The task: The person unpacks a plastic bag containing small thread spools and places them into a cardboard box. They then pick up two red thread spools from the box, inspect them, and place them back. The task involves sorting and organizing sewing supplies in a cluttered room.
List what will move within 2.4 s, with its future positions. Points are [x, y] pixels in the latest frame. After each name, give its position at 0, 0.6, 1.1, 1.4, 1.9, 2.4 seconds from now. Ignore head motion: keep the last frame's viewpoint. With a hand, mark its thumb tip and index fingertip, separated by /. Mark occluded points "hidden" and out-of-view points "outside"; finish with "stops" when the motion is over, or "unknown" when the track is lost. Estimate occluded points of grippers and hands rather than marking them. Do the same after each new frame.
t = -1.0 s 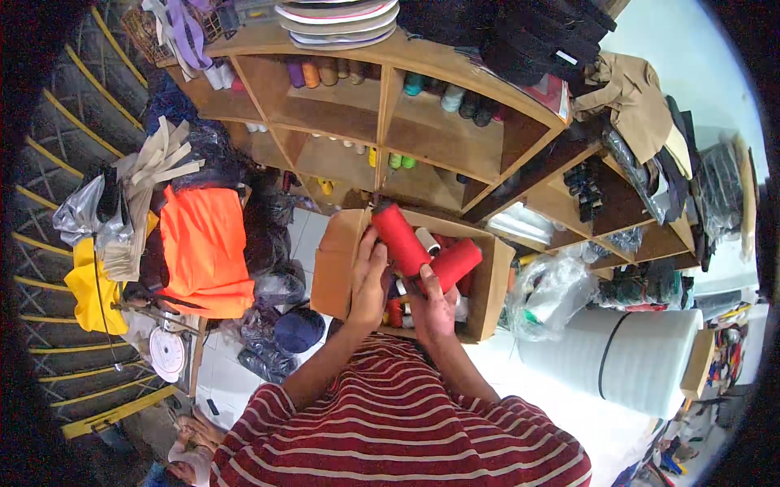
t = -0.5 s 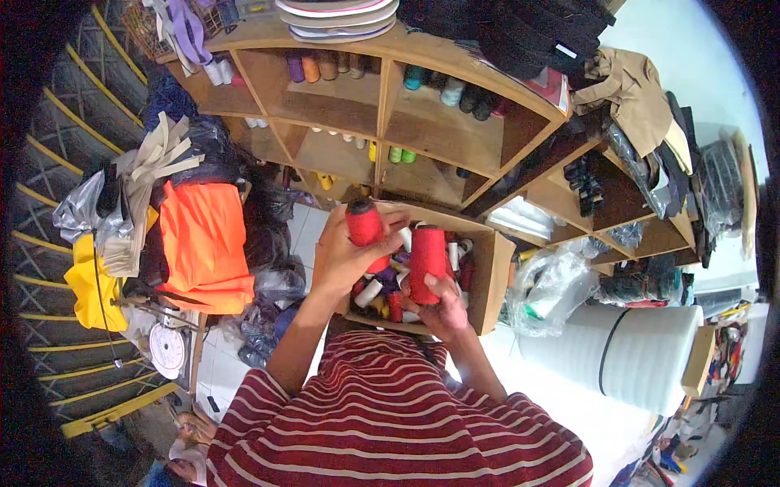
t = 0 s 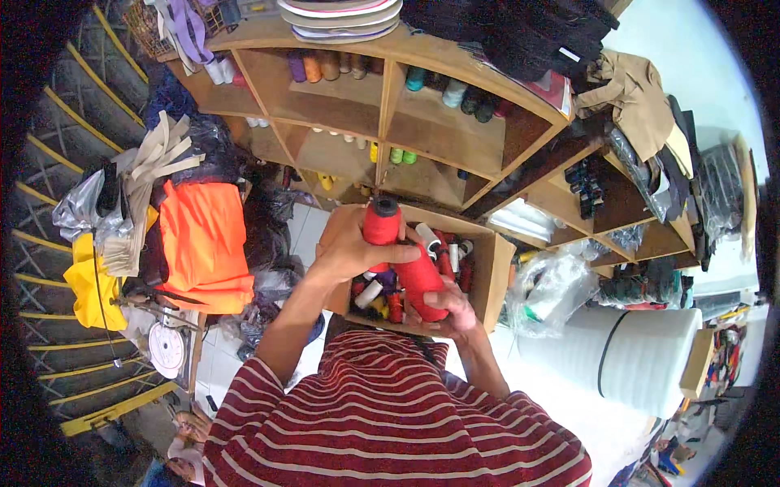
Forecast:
red thread spool: [381, 233] [384, 214] [360, 264] [371, 268] [355, 256] [352, 243]
left hand: [411, 259]/[396, 237] [409, 243]/[397, 228] [401, 264]/[383, 258] [403, 254]/[388, 253] [393, 255]/[380, 250] [391, 241]/[377, 237]
right hand: [429, 299]/[406, 286] [410, 311]/[402, 282] [427, 300]/[413, 275] [422, 300]/[409, 275] stops

